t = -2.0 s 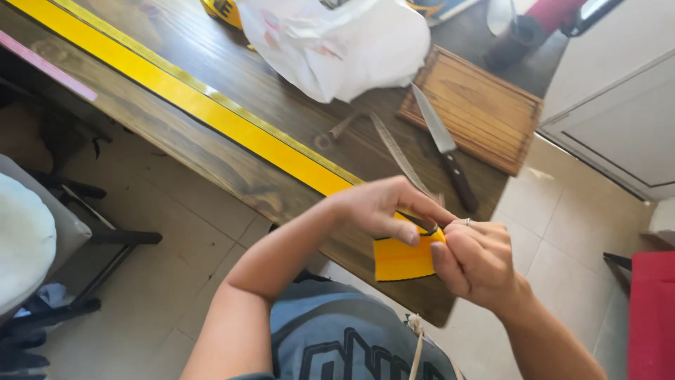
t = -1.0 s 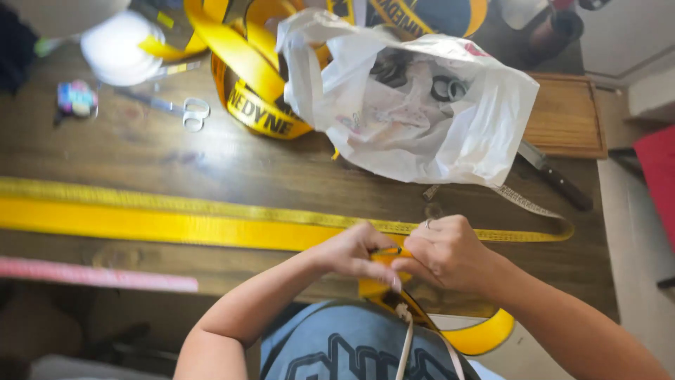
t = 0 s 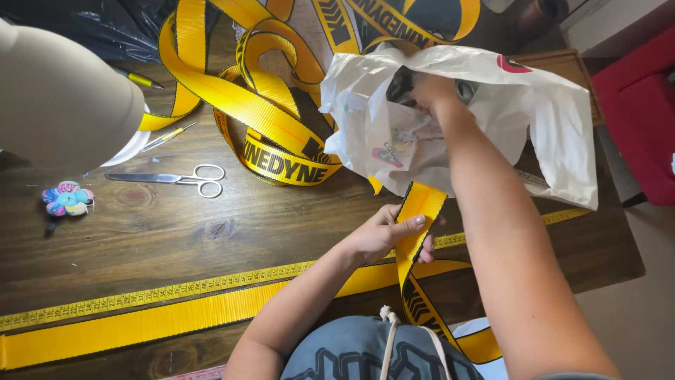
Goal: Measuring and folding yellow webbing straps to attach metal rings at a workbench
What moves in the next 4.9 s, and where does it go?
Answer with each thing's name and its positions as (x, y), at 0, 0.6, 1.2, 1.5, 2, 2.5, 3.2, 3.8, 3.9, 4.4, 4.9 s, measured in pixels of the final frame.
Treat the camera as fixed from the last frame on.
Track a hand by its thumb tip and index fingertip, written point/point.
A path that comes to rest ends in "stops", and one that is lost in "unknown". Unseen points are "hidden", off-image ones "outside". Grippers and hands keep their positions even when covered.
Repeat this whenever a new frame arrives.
yellow webbing strap: (413, 237) (414, 259) (433, 283) (433, 272) (418, 266) (431, 256) (449, 255) (467, 269) (471, 269) (489, 296) (477, 288)
dark metal hook: hidden (441, 229) (458, 246) (448, 235) (451, 230) (463, 222) (477, 232) (511, 245) (519, 251) (566, 252) (558, 256)
left hand: (423, 220)/(440, 225) (408, 199)/(436, 225) (420, 211)/(454, 234) (401, 207)/(449, 232) (441, 262)/(441, 240) (439, 275)/(444, 237) (454, 259)/(449, 267) (466, 286)/(454, 289) (464, 287)/(452, 289) (472, 318)/(462, 319) (471, 293)/(453, 285)
right hand: (403, 93)/(409, 89) (458, 240)/(463, 244) (460, 265)/(461, 263) (458, 257)/(460, 253) (462, 248)/(464, 245) (464, 247)/(464, 242) (474, 253)/(478, 253) (506, 249)/(519, 232) (510, 246)/(526, 235) (586, 231)/(587, 230) (568, 236)/(572, 232)

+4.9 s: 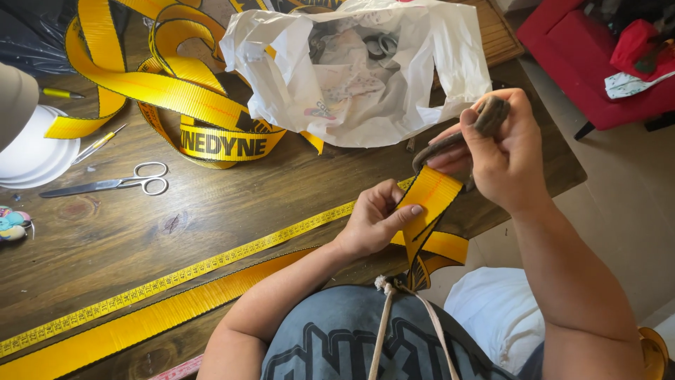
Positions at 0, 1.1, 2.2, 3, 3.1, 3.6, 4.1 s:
yellow webbing strap: (426, 206) (345, 245) (112, 301) (109, 295) (108, 294) (112, 288) (108, 287)
dark metal hook: (469, 135) (363, 166) (77, 235) (96, 228) (95, 225) (93, 239) (86, 234)
left hand: (421, 211)/(406, 210) (344, 240)/(344, 233) (96, 274)/(113, 275) (115, 273)/(118, 272) (113, 274)/(114, 275) (118, 276)/(122, 277) (114, 271)/(112, 273)
right hand: (471, 111)/(477, 110) (344, 215)/(338, 202) (65, 242)/(84, 238) (100, 222)/(108, 218) (116, 114)/(115, 112) outside unknown

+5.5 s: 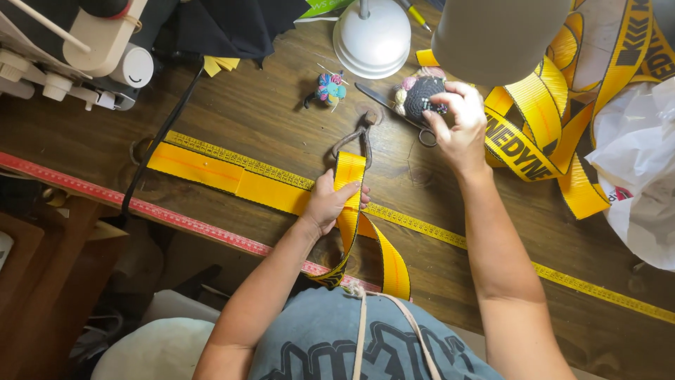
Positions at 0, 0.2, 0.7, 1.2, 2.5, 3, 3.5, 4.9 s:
yellow webbing strap: (349, 203) (349, 204) (349, 203) (349, 204) (358, 208) (357, 205) (358, 202) (363, 198)
left hand: (360, 184)/(355, 178) (359, 183)/(356, 178) (358, 183)/(356, 178) (358, 182)/(356, 178) (368, 192)/(360, 168) (363, 186)/(355, 170) (351, 174)/(355, 167) (362, 183)/(363, 166)
right hand: (426, 112)/(434, 101) (424, 114)/(429, 93) (412, 110)/(425, 94) (413, 105)/(422, 94) (375, 181)/(375, 186) (371, 182)/(370, 188) (372, 182)/(374, 186) (378, 162)/(378, 176)

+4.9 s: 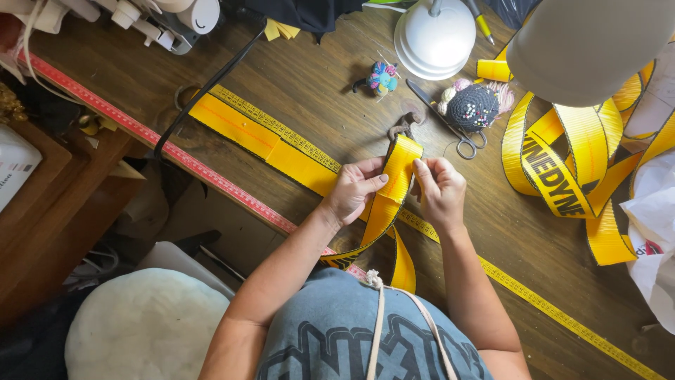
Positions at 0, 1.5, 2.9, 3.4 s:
yellow webbing strap: (392, 192) (375, 196) (370, 185) (374, 181)
dark metal hook: (405, 126) (385, 123) stops
left hand: (396, 177)/(401, 160) (376, 168)/(379, 149) (376, 153)/(366, 135) (377, 154)/(368, 135)
right hand: (416, 160)/(412, 174) (441, 184)/(453, 170) (526, 87)/(524, 89) (464, 111)/(494, 73)

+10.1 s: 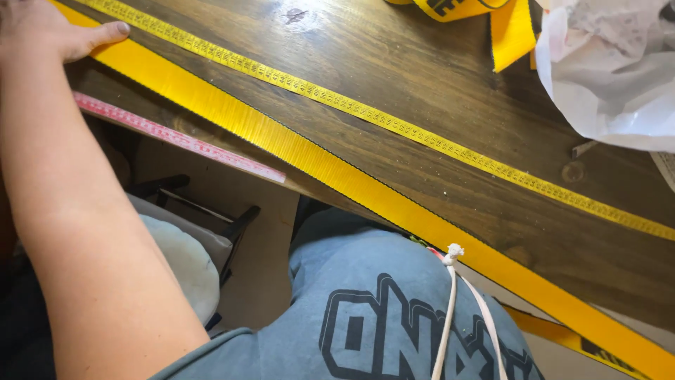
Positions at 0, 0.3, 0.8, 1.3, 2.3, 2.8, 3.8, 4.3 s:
yellow webbing strap: (337, 165) (346, 169) (355, 149) (306, 121) (104, 83) (110, 86) (130, 82) (120, 81)
yellow measuring tape: (359, 110) (359, 110) (359, 110) (359, 110) (172, 15) outside outside outside

